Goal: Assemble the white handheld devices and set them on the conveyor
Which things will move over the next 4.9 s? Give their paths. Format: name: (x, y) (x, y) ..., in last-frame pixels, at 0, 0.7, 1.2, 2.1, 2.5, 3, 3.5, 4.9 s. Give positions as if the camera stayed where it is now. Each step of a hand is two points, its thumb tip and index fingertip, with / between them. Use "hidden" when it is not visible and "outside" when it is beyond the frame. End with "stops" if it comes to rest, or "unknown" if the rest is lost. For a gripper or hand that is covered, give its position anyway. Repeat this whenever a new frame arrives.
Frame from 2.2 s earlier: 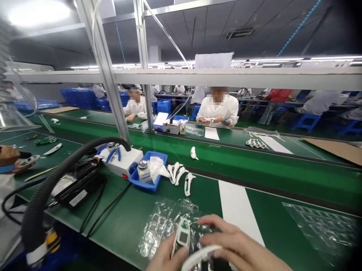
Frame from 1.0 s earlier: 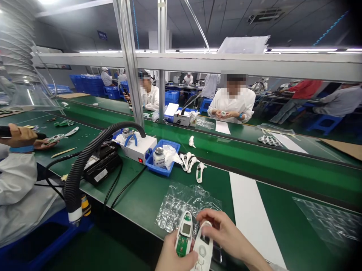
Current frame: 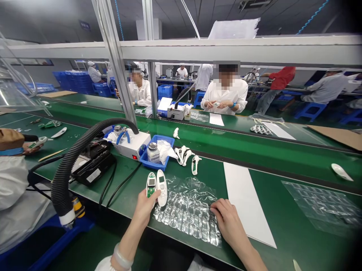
white device body with green circuit board: (151, 186) (149, 187) (158, 184) (154, 195) (182, 201) (183, 216) (181, 223) (58, 260)
white front cover with buttons: (162, 187) (160, 189) (168, 189) (166, 203) (193, 211) (196, 223) (195, 229) (69, 246)
left hand: (162, 190)/(161, 188) (161, 191)/(158, 192) (166, 189)/(164, 189) (169, 201)/(165, 200) (191, 209)/(189, 210) (192, 221)/(191, 222) (189, 227)/(189, 225) (44, 252)/(72, 244)
right hand: (213, 207)/(212, 212) (215, 210)/(213, 214) (216, 209)/(213, 214) (214, 206)/(214, 210) (216, 208)/(216, 214) (206, 207)/(208, 216) (199, 211)/(204, 216) (69, 229)/(70, 244)

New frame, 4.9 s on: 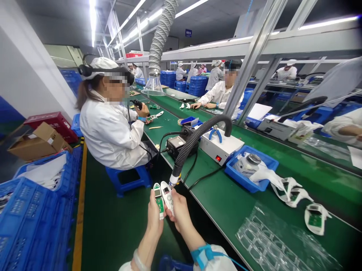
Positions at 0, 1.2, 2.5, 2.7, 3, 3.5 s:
white device body with green circuit board: (159, 201) (211, 245) outside outside outside outside
white front cover with buttons: (167, 198) hidden hidden hidden hidden outside
left hand: (155, 190)/(165, 196) (213, 232)/(215, 231) unknown

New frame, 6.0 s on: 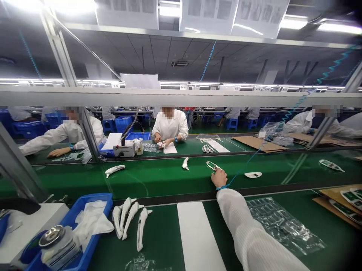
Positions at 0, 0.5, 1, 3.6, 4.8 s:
white device body with green circuit board: (214, 166) (208, 168) outside hidden hidden
white front cover with buttons: (253, 175) (253, 175) (253, 175) hidden outside
right hand: (212, 171)/(215, 169) (207, 168)/(209, 167) outside outside outside

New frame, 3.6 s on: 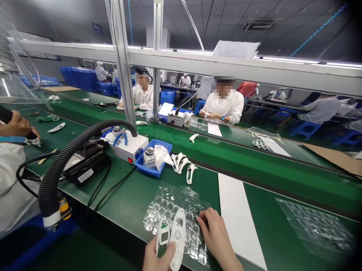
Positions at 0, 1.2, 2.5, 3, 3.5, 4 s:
white device body with green circuit board: hidden (172, 245) outside outside outside outside
white front cover with buttons: hidden (186, 248) (51, 251) (41, 258) (111, 268) outside
right hand: (198, 215)/(200, 221) (192, 225)/(195, 236) (57, 228)/(52, 252) (47, 236)/(45, 259) (100, 255)/outside (123, 268)/outside

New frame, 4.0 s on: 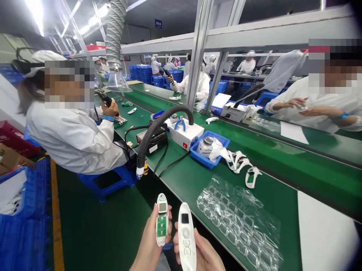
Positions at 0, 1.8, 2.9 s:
white device body with green circuit board: (162, 220) outside outside
white front cover with buttons: (187, 237) hidden outside
left hand: (159, 205)/(170, 208) outside (304, 242)/outside
right hand: (194, 227)/(176, 228) outside (338, 266)/outside

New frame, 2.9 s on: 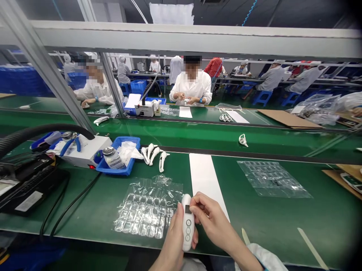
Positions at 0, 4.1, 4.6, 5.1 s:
white device body with green circuit board: (187, 222) (161, 130) stops
white device body with green circuit board: (163, 160) (163, 160) (163, 160) (160, 184)
right hand: (191, 205)/(193, 213) (216, 161)/(215, 161) (173, 164)/(177, 169) (157, 188)/(165, 195)

